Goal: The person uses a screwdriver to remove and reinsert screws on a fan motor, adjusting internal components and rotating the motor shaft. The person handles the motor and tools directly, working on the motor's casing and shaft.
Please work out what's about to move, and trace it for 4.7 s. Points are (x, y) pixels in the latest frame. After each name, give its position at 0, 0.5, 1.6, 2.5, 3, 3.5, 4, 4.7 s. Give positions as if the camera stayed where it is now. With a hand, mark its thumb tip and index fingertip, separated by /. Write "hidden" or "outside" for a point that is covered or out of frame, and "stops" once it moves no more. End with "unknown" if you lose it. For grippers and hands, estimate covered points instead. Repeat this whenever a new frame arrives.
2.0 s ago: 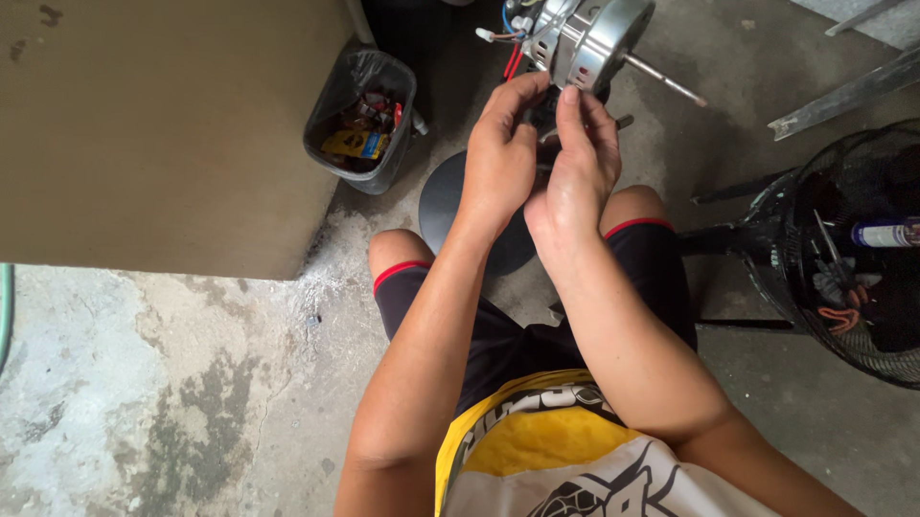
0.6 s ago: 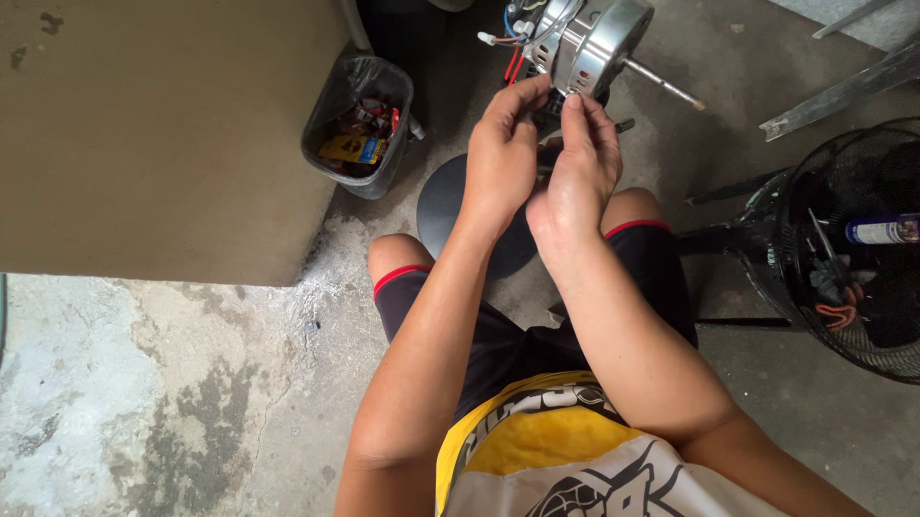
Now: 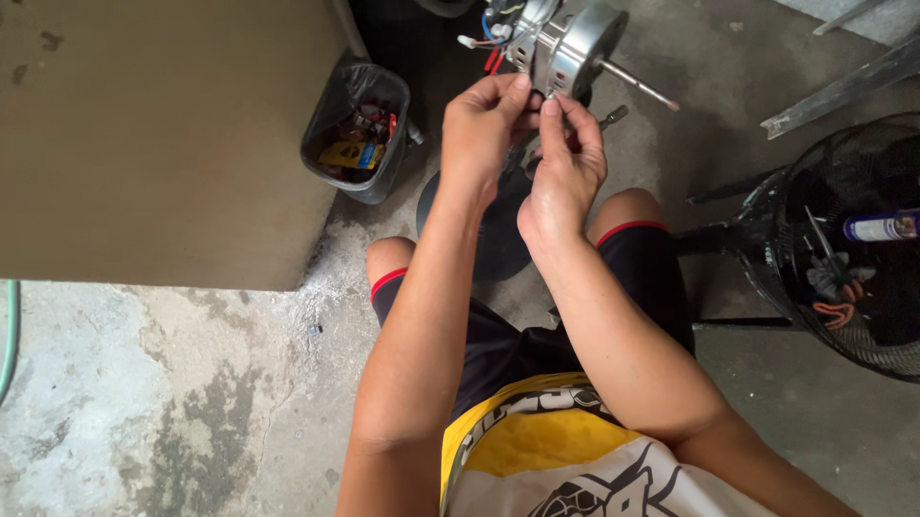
silver fan motor with shaft: (563, 46) (592, 46) stops
red and black T-handle screwdriver: (566, 141) (637, 236) (832, 259) (842, 268) (842, 279) (818, 299) (831, 358) (739, 230)
small silver screw: (540, 93) hidden (784, 249) (782, 252) (779, 256) (771, 275) hidden hidden
left hand: (522, 76)/(535, 80) (464, 115)/(467, 115) (741, 249)/(746, 244) (740, 254)/(744, 250) (735, 256)/(740, 254) (728, 274)/(731, 272) (727, 232)/(725, 230) (590, 383)/(601, 345)
right hand: (553, 106)/(554, 98) (591, 236)/(594, 228) (760, 256)/(776, 255) (758, 260)/(782, 260) (759, 261)/(786, 256) (739, 282)/(771, 275) (796, 337)/(810, 321) (708, 233)/(705, 217)

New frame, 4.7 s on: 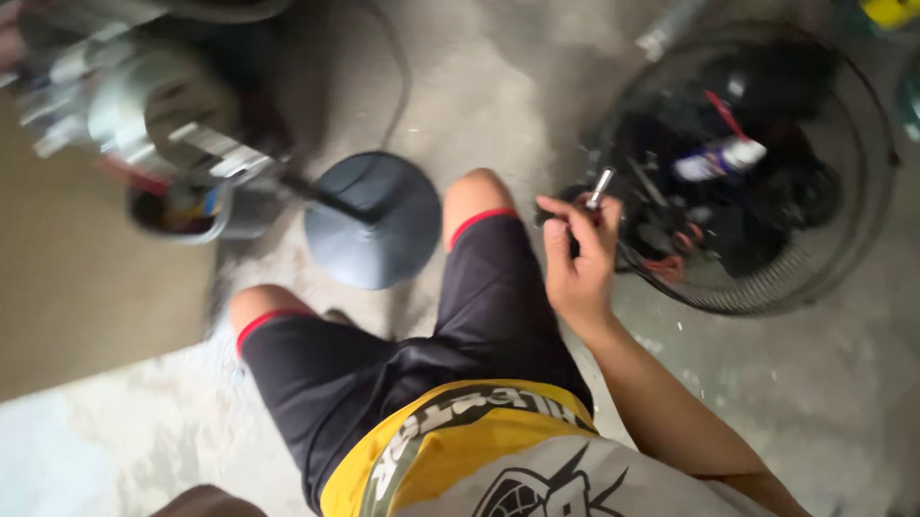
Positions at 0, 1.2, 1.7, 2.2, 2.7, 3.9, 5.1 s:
silver fan motor with shaft: (147, 103) (185, 91) (156, 147) (154, 161) (163, 155) (163, 153) (165, 147)
red and black T-handle screwdriver: (582, 210) (360, 200) (291, 215) (269, 207) (255, 208) (277, 211) (361, 189)
left hand: (387, 459)/(392, 416) (220, 149)/(127, 91) (169, 205)/(88, 150) (168, 226)/(83, 168) (179, 219)/(96, 164) (181, 218)/(95, 159) (307, 212)/(191, 232)
right hand: (550, 223)/(545, 204) (367, 209)/(360, 169) (296, 214)/(300, 209) (285, 200)/(262, 209) (254, 236)/(267, 198) (301, 202)/(274, 216) (342, 210)/(355, 149)

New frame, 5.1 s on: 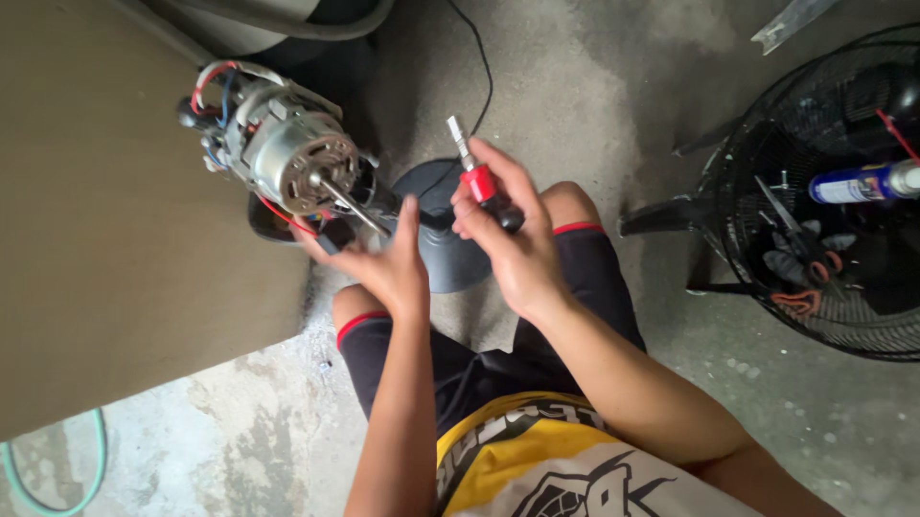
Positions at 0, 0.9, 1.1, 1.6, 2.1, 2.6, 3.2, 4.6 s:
silver fan motor with shaft: (287, 144) (322, 80) (376, 93) (337, 105) (337, 105) (337, 105) (337, 105) (330, 98)
red and black T-handle screwdriver: (482, 187) (457, 200) (408, 208) (383, 213) (388, 204) (376, 213) (370, 208) (363, 199)
left hand: (409, 206)/(302, 225) (383, 175)/(363, 129) (402, 191)/(385, 139) (412, 274)/(353, 252) (386, 277)/(382, 247) (351, 256)/(344, 237) (340, 248)/(326, 241) (368, 244)/(320, 242)
right hand: (463, 208)/(476, 144) (479, 204)/(452, 163) (422, 211)/(404, 184) (399, 208)/(383, 197) (413, 189)/(384, 181) (399, 181)/(376, 186) (416, 158)/(412, 141) (416, 134)/(401, 111)

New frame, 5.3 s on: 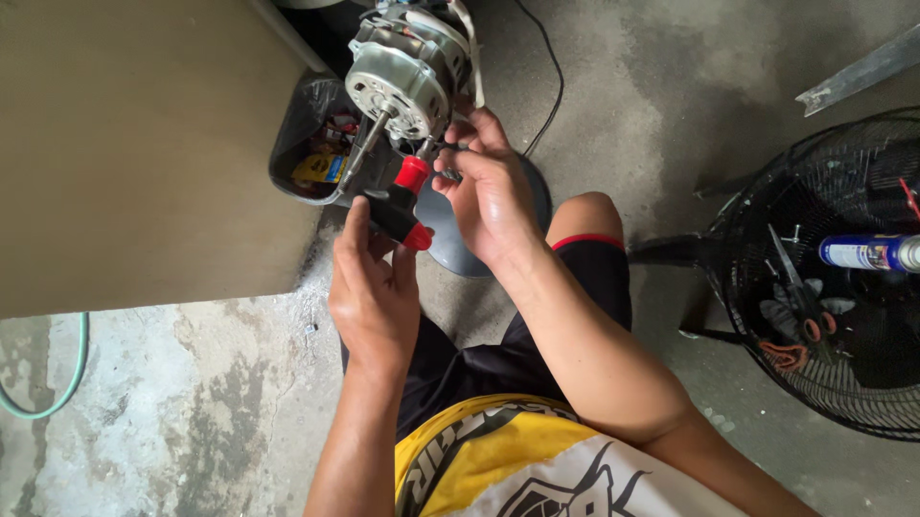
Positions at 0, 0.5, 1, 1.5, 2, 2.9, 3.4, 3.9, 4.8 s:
silver fan motor with shaft: (407, 72) (405, 70) (409, 70) (411, 68) (423, 66) (424, 72) (428, 73) (438, 67) (439, 73)
red and black T-handle screwdriver: (410, 178) (400, 178) (401, 175) (406, 175) (424, 175) (421, 180) (425, 210) (410, 217) (512, 220)
left hand: (403, 242)/(353, 200) (350, 209)/(354, 196) (383, 207)/(337, 181) (423, 229)/(352, 192) (430, 228)/(359, 184) (436, 217)/(406, 213) (414, 237)/(416, 227) (388, 246)/(410, 236) (491, 243)/(510, 220)
right hand: (454, 155)/(456, 104) (449, 152)/(455, 100) (451, 154)/(458, 99) (456, 142)/(455, 94) (463, 125)/(467, 89) (466, 132)/(469, 94) (475, 130)/(476, 100) (490, 127)/(492, 113) (544, 213)/(534, 192)

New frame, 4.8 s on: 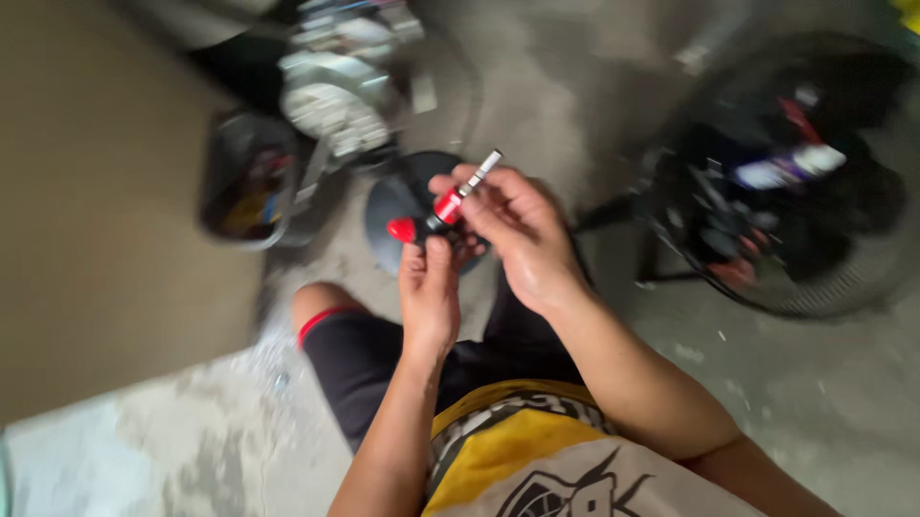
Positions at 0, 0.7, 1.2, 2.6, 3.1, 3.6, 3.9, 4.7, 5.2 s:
silver fan motor with shaft: (342, 83) (342, 83) (342, 83) (312, 102) stops
red and black T-handle screwdriver: (447, 210) (797, 229) (819, 243) stops
left hand: (435, 240)/(448, 216) (439, 216)/(434, 210) (407, 145)/(395, 137) (362, 146)/(369, 156) (391, 153)/(376, 152) (369, 142)/(371, 148) stops
right hand: (475, 197)/(462, 182) (789, 219)/(797, 208) (613, 152)/(608, 142) (387, 124)/(372, 86) stops

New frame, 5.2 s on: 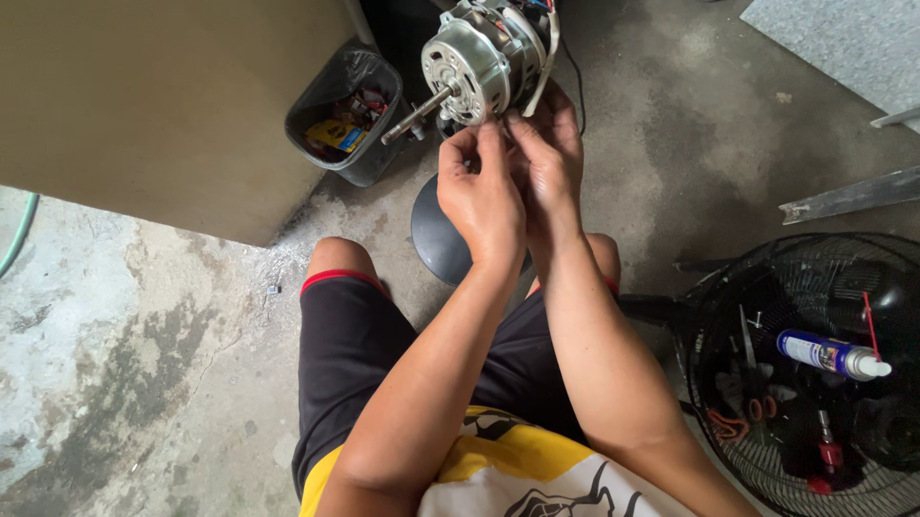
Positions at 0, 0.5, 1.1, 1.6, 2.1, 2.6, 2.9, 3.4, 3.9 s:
left hand: (487, 126)/(489, 132) (493, 128)/(487, 124) (482, 129)/(486, 128) (495, 133)/(493, 124) (485, 124)/(485, 127) (491, 143)/(483, 120) (497, 144)/(490, 118) (489, 126)/(490, 126) (492, 150)/(488, 131)
right hand: (515, 114)/(530, 72) (517, 112)/(529, 72) (515, 114)/(532, 70) (514, 108)/(531, 65) (515, 112)/(532, 69) (512, 111)/(530, 70) (516, 113)/(532, 70) (512, 116)/(531, 73) (513, 133)/(537, 80)

